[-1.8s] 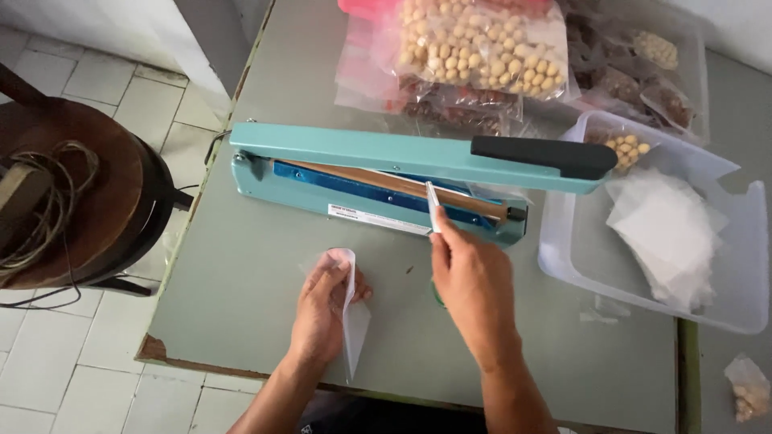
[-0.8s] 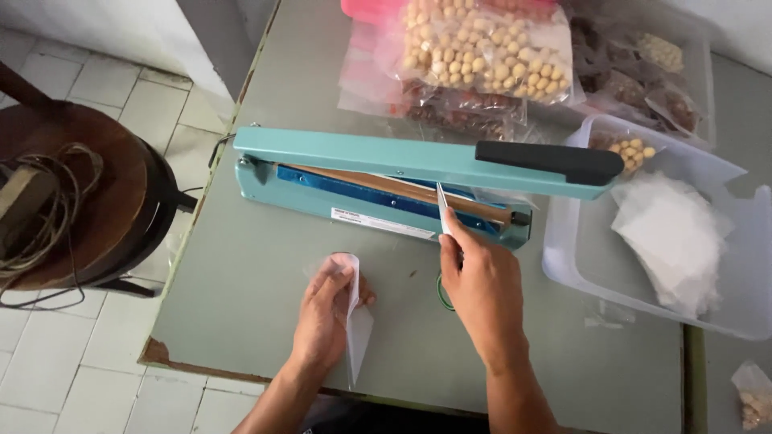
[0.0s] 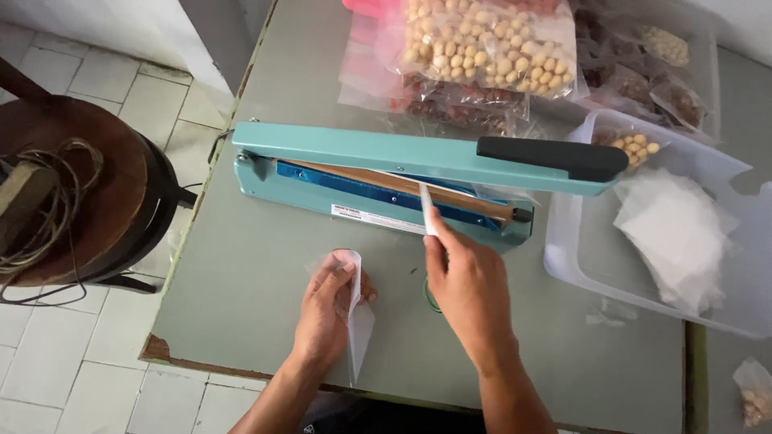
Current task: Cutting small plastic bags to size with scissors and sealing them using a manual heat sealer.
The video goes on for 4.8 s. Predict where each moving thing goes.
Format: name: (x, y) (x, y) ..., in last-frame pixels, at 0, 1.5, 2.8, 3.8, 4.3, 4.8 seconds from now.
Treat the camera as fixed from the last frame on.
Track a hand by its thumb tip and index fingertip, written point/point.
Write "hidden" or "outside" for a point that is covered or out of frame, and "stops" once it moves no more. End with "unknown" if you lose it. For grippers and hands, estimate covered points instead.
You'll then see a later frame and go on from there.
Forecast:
green-handled scissors: (431, 235) (410, 222) (478, 321) stops
small clear plastic bag: (357, 312) (354, 312) (367, 266) (363, 278) (375, 243) (459, 272)
left hand: (351, 264)/(354, 277) (349, 264)/(352, 277) (333, 251)/(342, 256) (338, 257)/(344, 259) (356, 261)/(367, 245) (437, 281)/(441, 263)
right hand: (430, 240)/(431, 208) (406, 234)/(410, 201) (444, 258)/(439, 253) (458, 190)/(456, 192) (493, 286)/(496, 264) (489, 276)/(490, 273)

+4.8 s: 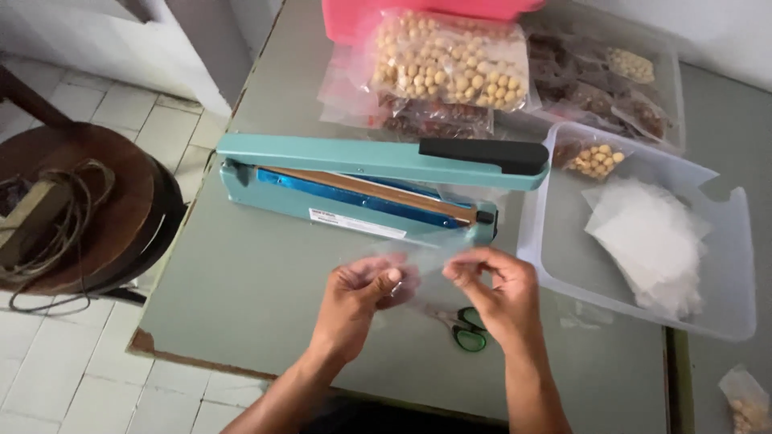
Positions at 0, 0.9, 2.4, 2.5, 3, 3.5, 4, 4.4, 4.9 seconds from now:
small clear plastic bag: (420, 265) (434, 257) (405, 259) (397, 268) (377, 304) (387, 294) (412, 250) (416, 241) (428, 246)
left hand: (398, 272)/(406, 259) (426, 295)/(423, 289) (370, 281)/(391, 279) (367, 286)/(385, 286) (356, 319)/(363, 322) (371, 320)/(379, 328) (404, 266)/(401, 281) (407, 257)/(409, 267) (417, 265)/(423, 275)
right hand: (446, 267)/(448, 265) (451, 260)/(499, 195) (417, 123)/(396, 85) (547, 107)/(481, 46) (506, 199)/(481, 189) (540, 170)/(535, 126) (467, 276)/(448, 262) (451, 273)/(445, 281) (419, 97)/(436, 73)

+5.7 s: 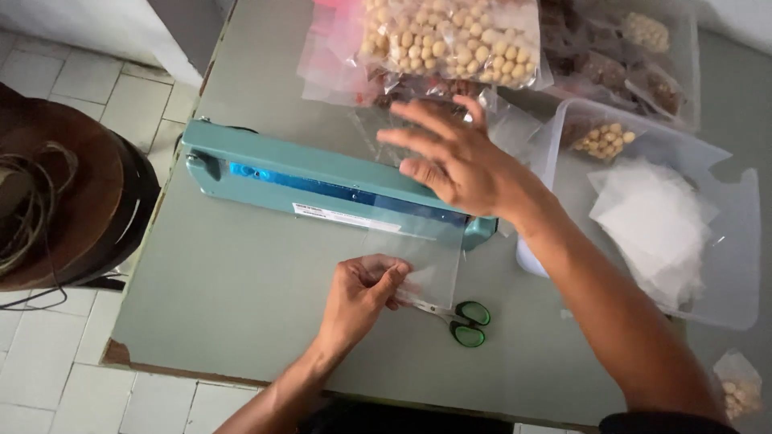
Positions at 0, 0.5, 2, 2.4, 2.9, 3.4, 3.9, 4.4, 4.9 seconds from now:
small clear plastic bag: (422, 251) (416, 254) (429, 254) (431, 282) (438, 291) (441, 321) (460, 289) (519, 295) (538, 291)
left hand: (406, 266)/(412, 275) (402, 267)/(414, 266) (414, 272)/(429, 267) (418, 307)/(431, 299) (406, 342)/(412, 356) (441, 355)/(443, 300) (474, 273)/(448, 258) (548, 325)/(521, 294) (519, 273)/(538, 230)
right hand: (406, 164)/(381, 139) (409, 163)/(388, 142) (403, 172)/(432, 136) (409, 174)/(446, 141) (452, 293)/(442, 283) (494, 278)/(480, 281) (452, 368)/(474, 279) (497, 335)/(500, 330) (535, 341)/(540, 327)

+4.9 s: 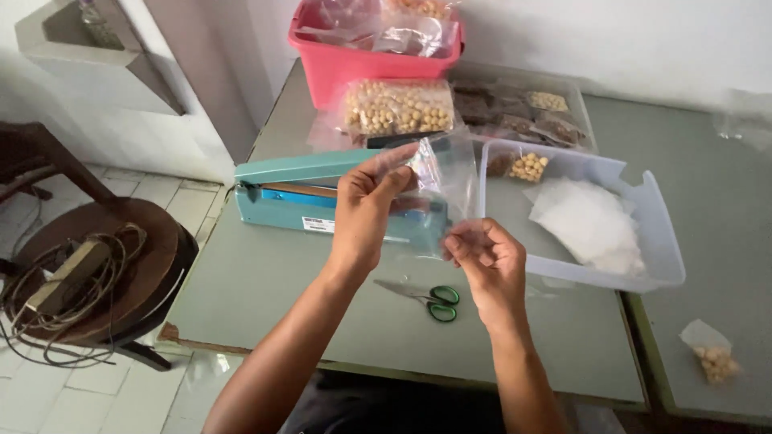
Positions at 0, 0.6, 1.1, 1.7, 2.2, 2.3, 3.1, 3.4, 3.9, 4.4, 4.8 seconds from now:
green-handled scissors: (426, 298) (426, 298) (437, 306) (481, 295) (462, 273) (459, 272) (468, 262) (452, 265) (424, 266) (417, 270) (423, 275)
small clear plastic bag: (431, 195) (499, 261) (375, 286) (363, 263) (366, 260) (370, 259) (365, 257) (370, 264) (393, 240) (395, 238) (407, 242)
left hand: (407, 173)/(415, 153) (470, 242)/(475, 231) (336, 279)/(338, 279) (325, 257)/(325, 259) (331, 251)/(328, 252) (331, 249)/(330, 252) (321, 245)/(319, 249) (325, 245)/(325, 250) (359, 237)/(361, 234) (372, 231)/(372, 228) (388, 236)/(388, 234)
right hand: (445, 238)/(450, 234) (540, 248)/(542, 242) (431, 318)/(434, 281) (474, 299)/(474, 296) (451, 273)/(449, 268) (447, 271)/(445, 266) (464, 254)/(460, 257) (448, 260)/(444, 264) (421, 262)/(423, 260) (411, 286)/(404, 248) (411, 272)/(410, 265)

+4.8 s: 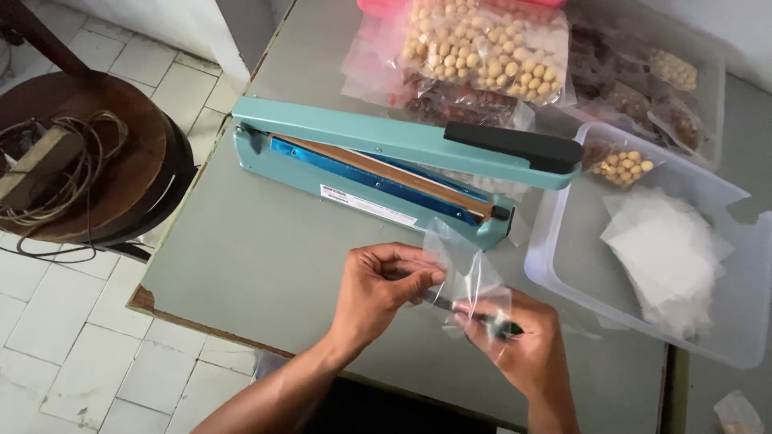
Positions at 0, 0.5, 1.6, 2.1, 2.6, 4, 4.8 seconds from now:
green-handled scissors: (468, 313) (479, 292) (468, 290) (501, 337) (487, 313) stops
small clear plastic bag: (463, 280) (477, 264) (472, 268) (429, 273) (437, 272) (641, 234) (576, 229)
left hand: (442, 271)/(440, 264) (435, 257)/(438, 253) (450, 267)/(448, 271) (415, 257)/(414, 267) (410, 264)/(410, 270) (513, 346)/(518, 332) (552, 350)/(556, 340)
right hand: (458, 317)/(458, 305) (483, 296)/(485, 287) (466, 302)/(472, 291) (504, 340)/(504, 339) (542, 306)/(528, 289) (690, 248)/(695, 245) (635, 260)/(651, 244)

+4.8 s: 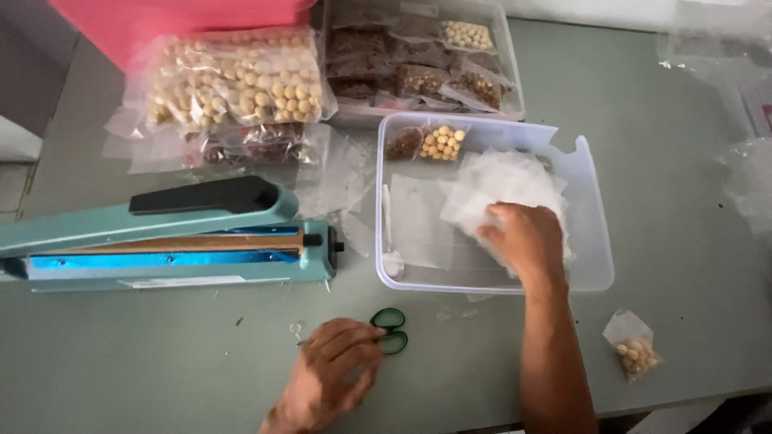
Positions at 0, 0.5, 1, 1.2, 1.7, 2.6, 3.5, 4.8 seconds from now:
green-handled scissors: (380, 332) (380, 332) (380, 332) (380, 332) (373, 328) outside (350, 392) (343, 345)
small clear plastic bag: (495, 205) (536, 185) (478, 274) (379, 334) (259, 338) (238, 347) (251, 302) (251, 307)
right hand: (480, 228)/(491, 206) (547, 201)/(548, 190) (505, 251)/(487, 257) (421, 301)/(413, 312) (338, 364)/(341, 326) outside (318, 417)/(318, 394) (323, 359)/(336, 340)

